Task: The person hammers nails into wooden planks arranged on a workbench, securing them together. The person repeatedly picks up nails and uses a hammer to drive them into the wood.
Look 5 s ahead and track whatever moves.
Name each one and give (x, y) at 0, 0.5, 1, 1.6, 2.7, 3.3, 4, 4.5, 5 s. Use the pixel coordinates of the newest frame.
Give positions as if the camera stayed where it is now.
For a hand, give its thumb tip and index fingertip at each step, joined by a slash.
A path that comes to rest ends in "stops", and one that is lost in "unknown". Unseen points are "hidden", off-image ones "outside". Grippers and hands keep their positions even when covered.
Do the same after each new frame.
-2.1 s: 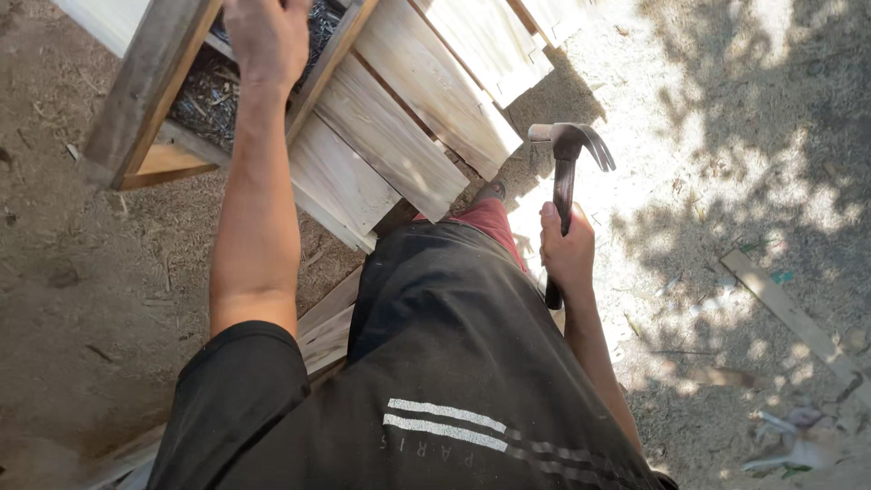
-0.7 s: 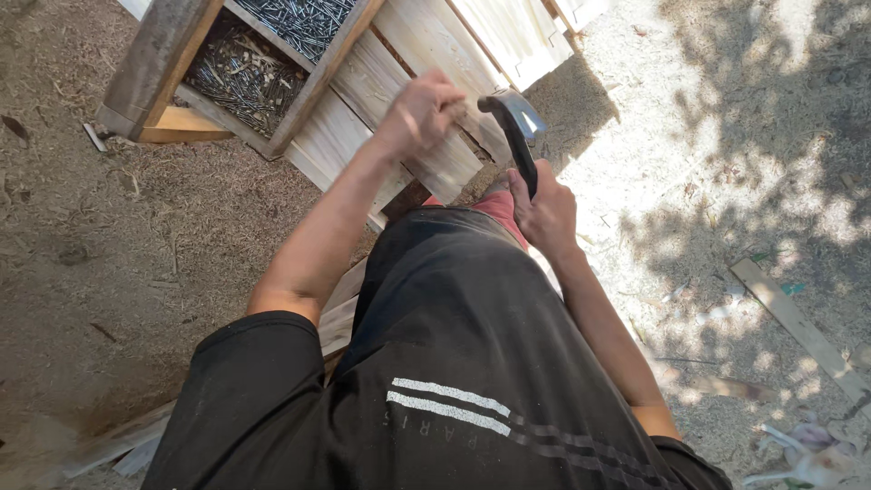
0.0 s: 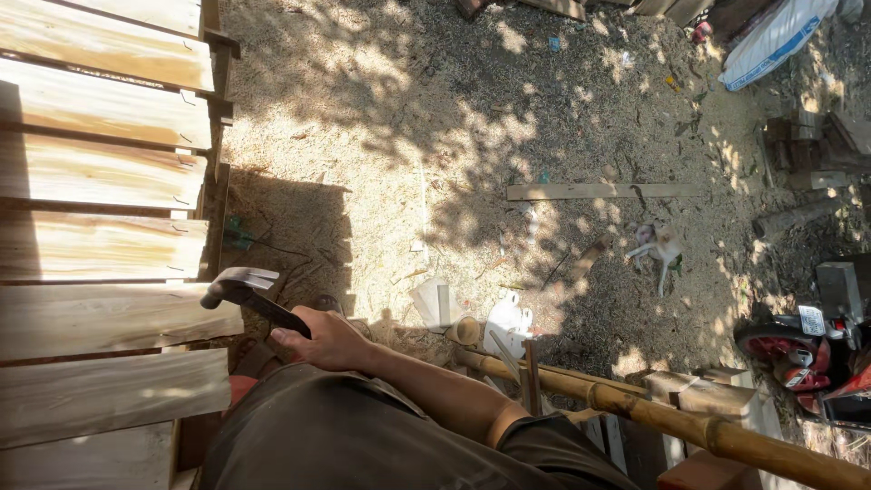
black claw hammer: (261, 305) (269, 305) (203, 331) (189, 340) (271, 361) (257, 335) (234, 343) (231, 329) (210, 366)
small steel nails: hidden hidden (166, 379) (180, 383) (123, 379) (148, 372) (135, 395) (126, 413) (149, 406)
right hand: (275, 331)/(291, 334) (277, 332)/(296, 340) (213, 371)/(227, 367) (200, 383)/(211, 381) (288, 372)/(313, 361) (272, 355)/(291, 355) (232, 372)/(237, 352) (253, 358)/(277, 356) (235, 388)/(254, 377)

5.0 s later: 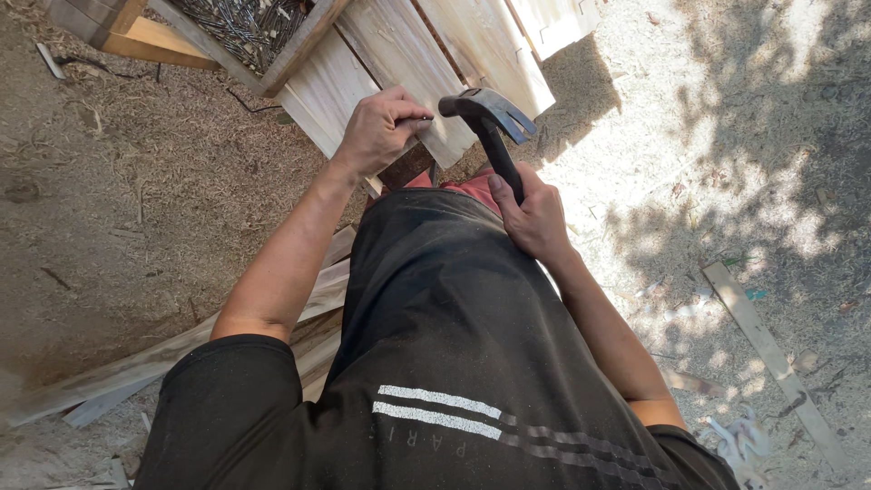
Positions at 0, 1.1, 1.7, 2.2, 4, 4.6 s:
black claw hammer: (493, 143) (557, 204) (497, 275) (490, 285) hidden (616, 216)
wooden nail box with handle: (218, 24) (218, 24) hidden hidden outside outside
left hand: (428, 128)/(433, 120) (517, 209)/(520, 202) (496, 125)/(489, 123) (504, 106)/(499, 103) outside outside
right hand: (492, 180)/(499, 186) (543, 228)/(535, 243) (497, 273)/(494, 282) (495, 287)/(493, 298) (523, 147)/(525, 169) (606, 199)/(597, 214)

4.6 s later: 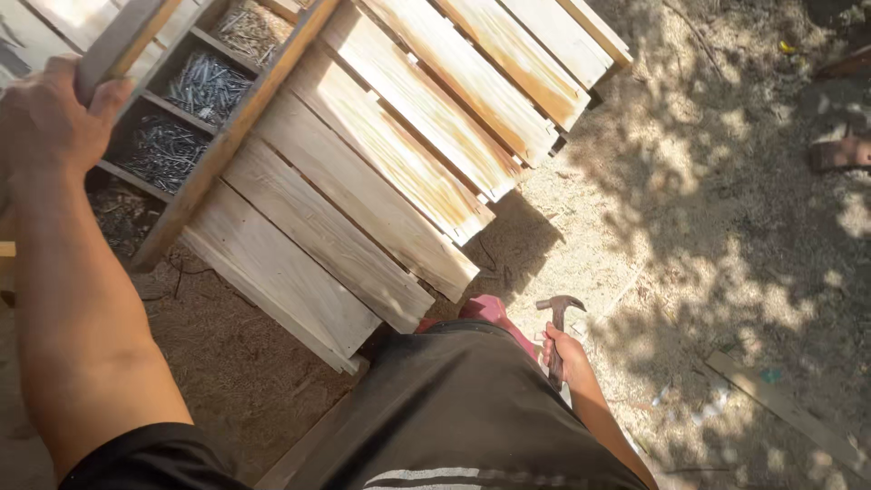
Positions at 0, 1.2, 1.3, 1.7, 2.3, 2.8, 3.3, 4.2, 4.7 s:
black claw hammer: (558, 333) (659, 96) (651, 92) (631, 90) (639, 74) (626, 77) (621, 88) (802, 2) (602, 108)
left hand: (120, 92)/(78, 76) (539, 152)/(535, 157) (538, 150)/(533, 154) (537, 148)/(531, 153) (538, 146)/(533, 153) (542, 144)/(536, 150) (540, 144)/(540, 147) (540, 141)/(535, 152) (542, 145)/(537, 155)
right hand: (545, 320)/(542, 335) (669, 116)/(665, 135) (666, 113)/(663, 132) (655, 112)/(652, 129) (659, 96)/(651, 114) (651, 98)/(644, 116) (640, 100)/(636, 126) (758, 67)/(713, 81) (628, 123)/(627, 132)

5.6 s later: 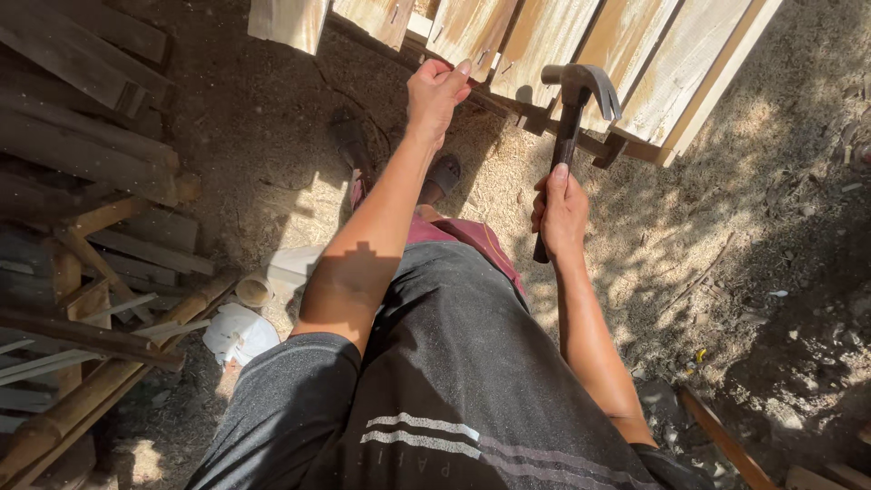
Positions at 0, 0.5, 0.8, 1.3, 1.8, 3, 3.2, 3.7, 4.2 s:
black claw hammer: (568, 136) (564, 102) (521, 109) (524, 104) (736, 173) (496, 108) (485, 106) (438, 62) (433, 46)
left hand: (464, 63)/(457, 71) (462, 62)/(459, 73) (462, 62)/(459, 73) (459, 64)/(457, 69) (464, 59)/(459, 67) (376, 22)/(371, 40) (384, 25)/(380, 39) (382, 22)/(378, 35) (382, 20)/(378, 32)
right hand: (560, 166)/(540, 191) (565, 140)/(526, 166) (537, 112)/(503, 139) (533, 114)/(499, 143) (628, 214)/(586, 177) (487, 148)/(475, 176) (474, 142)/(459, 172) (445, 81)/(408, 108) (425, 70)/(397, 107)

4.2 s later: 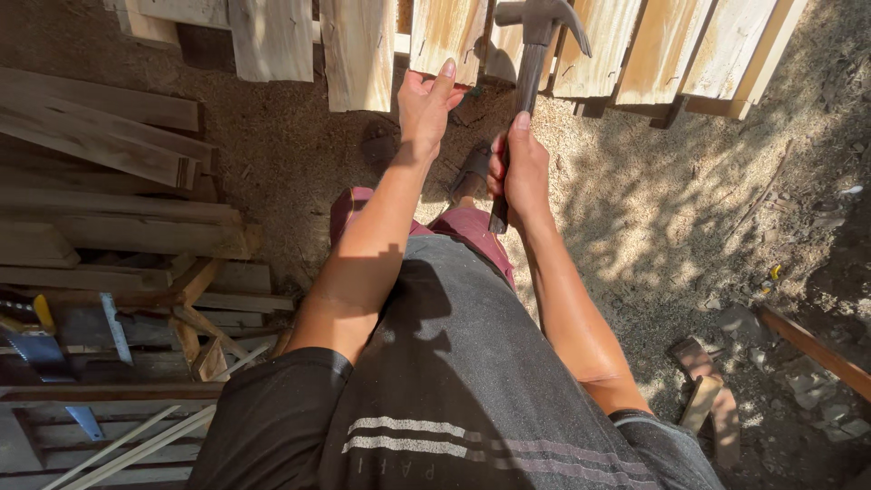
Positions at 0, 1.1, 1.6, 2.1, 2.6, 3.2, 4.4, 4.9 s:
black claw hammer: (527, 88) (515, 102) (489, 108) (473, 112) (442, 102) (555, 113) (427, 99) (397, 128)
left hand: (451, 63)/(442, 72) (409, 100)/(413, 103) (345, 59)/(351, 46) (348, 64)/(355, 53) (348, 63)/(355, 52) (348, 62)/(351, 54) (275, 62)/(284, 56) (258, 56)/(264, 44)
right hand: (524, 113)/(496, 149) (504, 136)/(496, 164) (485, 143)/(473, 174) (474, 143)/(453, 175) (443, 132)/(417, 163) (453, 194)/(441, 170) (427, 147)/(426, 174) (393, 170)/(388, 197)

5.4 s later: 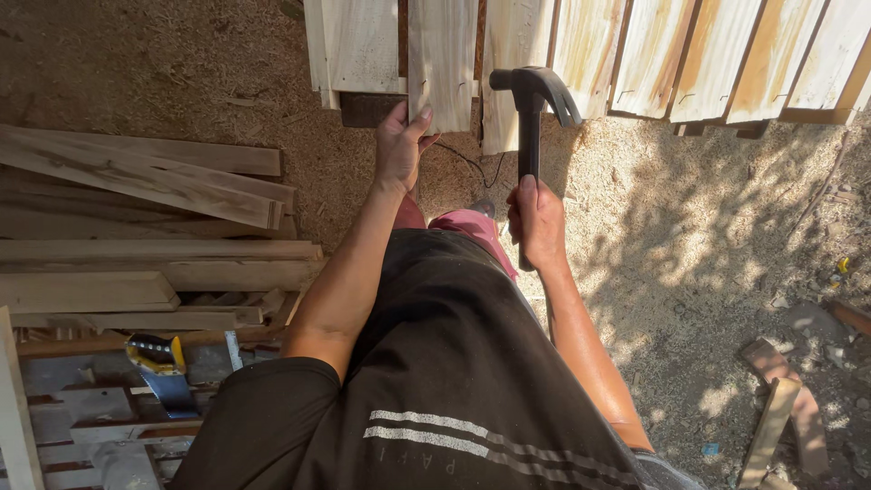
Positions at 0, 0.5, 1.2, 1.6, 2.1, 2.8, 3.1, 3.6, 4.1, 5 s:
black claw hammer: (529, 139) (652, 135) (490, 110) (490, 114) (530, 103) (455, 142) (519, 146) (484, 137) (470, 120) (601, 336)
left hand: (427, 109)/(431, 102) (427, 109)/(431, 104) (427, 107)/(431, 100) (429, 103)/(434, 95) (426, 114)/(431, 112) (426, 124)/(431, 123) (426, 137)/(411, 144) (487, 1)/outside outside outside
right hand: (530, 178)/(513, 204) (595, 217)/(552, 203) (501, 159)/(494, 183) (492, 154)/(492, 175) (524, 189)/(501, 197) (462, 171)/(467, 180) (519, 192)/(505, 199) (479, 165)/(469, 173) (446, 141)/(423, 156) (534, 196)/(525, 177)

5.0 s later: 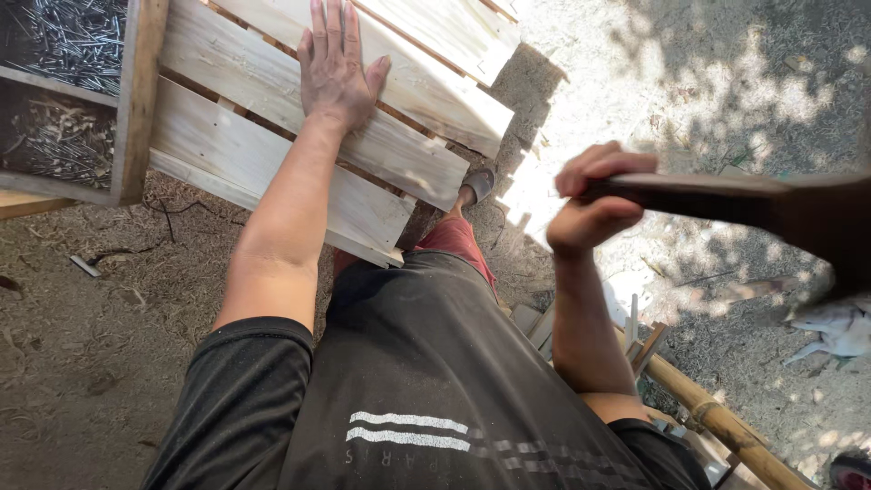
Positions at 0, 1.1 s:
black claw hammer: (735, 201) (803, 63)
left hand: (384, 61)/(345, 7) (407, 48)/outside
right hand: (581, 185)/(554, 172) (681, 144)/(631, 126)

